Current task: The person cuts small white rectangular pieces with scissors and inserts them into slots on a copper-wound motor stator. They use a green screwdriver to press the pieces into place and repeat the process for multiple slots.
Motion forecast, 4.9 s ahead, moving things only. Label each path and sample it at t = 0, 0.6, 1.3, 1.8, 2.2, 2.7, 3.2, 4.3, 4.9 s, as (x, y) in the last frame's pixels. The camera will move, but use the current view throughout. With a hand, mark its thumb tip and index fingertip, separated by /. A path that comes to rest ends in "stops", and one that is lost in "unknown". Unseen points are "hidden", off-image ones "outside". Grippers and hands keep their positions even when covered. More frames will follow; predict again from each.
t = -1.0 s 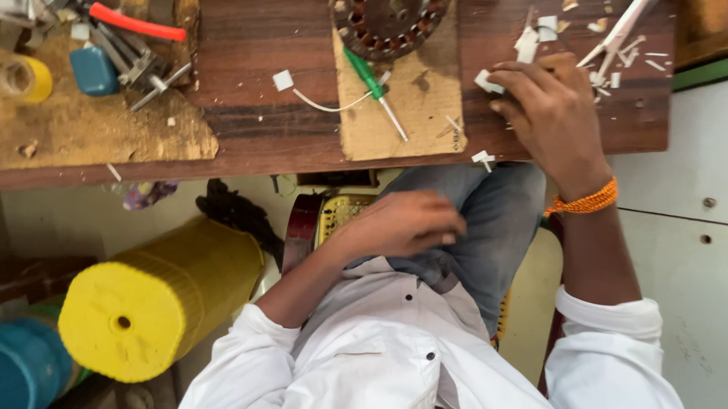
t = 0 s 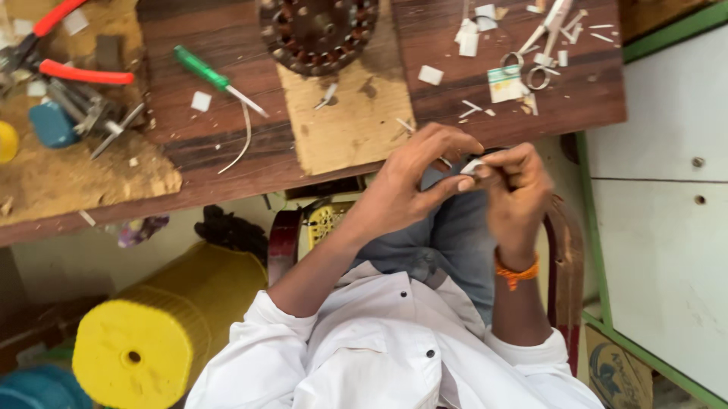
metal scissors: (547, 32) (548, 32) (586, 66) (580, 172) (483, 201) (496, 195) (485, 188) (544, 166) (546, 186)
small white rectangular piece: (471, 167) (429, 173) (463, 144) (489, 122) (484, 150) (489, 151) (480, 143) hidden hidden
left hand: (466, 182)/(474, 151) (441, 181)/(437, 154) (476, 77)/(471, 68) (481, 116)/(484, 109) (483, 145)/(482, 141) (489, 144)/(485, 144) (480, 133)/(476, 137) (515, 167)/(516, 143) (490, 189)/(506, 173)
right hand: (482, 160)/(491, 163) (542, 86)/(527, 75) (583, 116)/(604, 97) (512, 198)/(513, 171) (459, 265)/(441, 214) (481, 265)/(454, 215) (461, 249)/(452, 215) (524, 164)/(533, 162) (497, 168)/(532, 162)

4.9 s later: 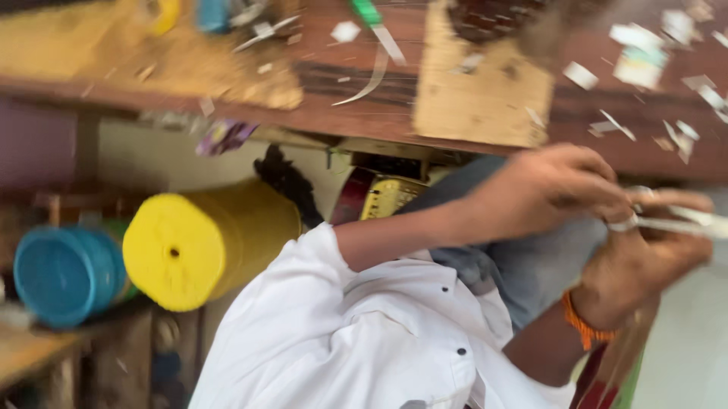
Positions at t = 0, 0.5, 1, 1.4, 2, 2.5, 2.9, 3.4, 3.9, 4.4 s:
metal scissors: (677, 224) (553, 243) (540, 227) (544, 226) (565, 229) (680, 251) (696, 263) (682, 244) (531, 247) (534, 252)
small white rectangular piece: hidden (591, 191) (569, 182) (570, 180) (582, 157) (603, 170) (578, 225) (582, 205) (570, 189) (574, 186)
left hand: (593, 213)/(622, 201) (588, 186)/(598, 176) (570, 174)/(570, 175) (570, 171)/(571, 173) (583, 147)/(582, 148) (595, 171)/(589, 162) (580, 221)/(599, 213) (582, 197)/(593, 191) (574, 180)/(577, 175) (578, 177)/(579, 175)
right hand: (607, 195)/(648, 203) (508, 288)/(507, 242) (498, 289)/(496, 244) (501, 289)/(498, 243) (517, 273)/(512, 258) (590, 272)/(587, 226) (590, 224)/(625, 216) (582, 232)/(594, 223) (493, 302)/(496, 273) (494, 307)/(497, 283)

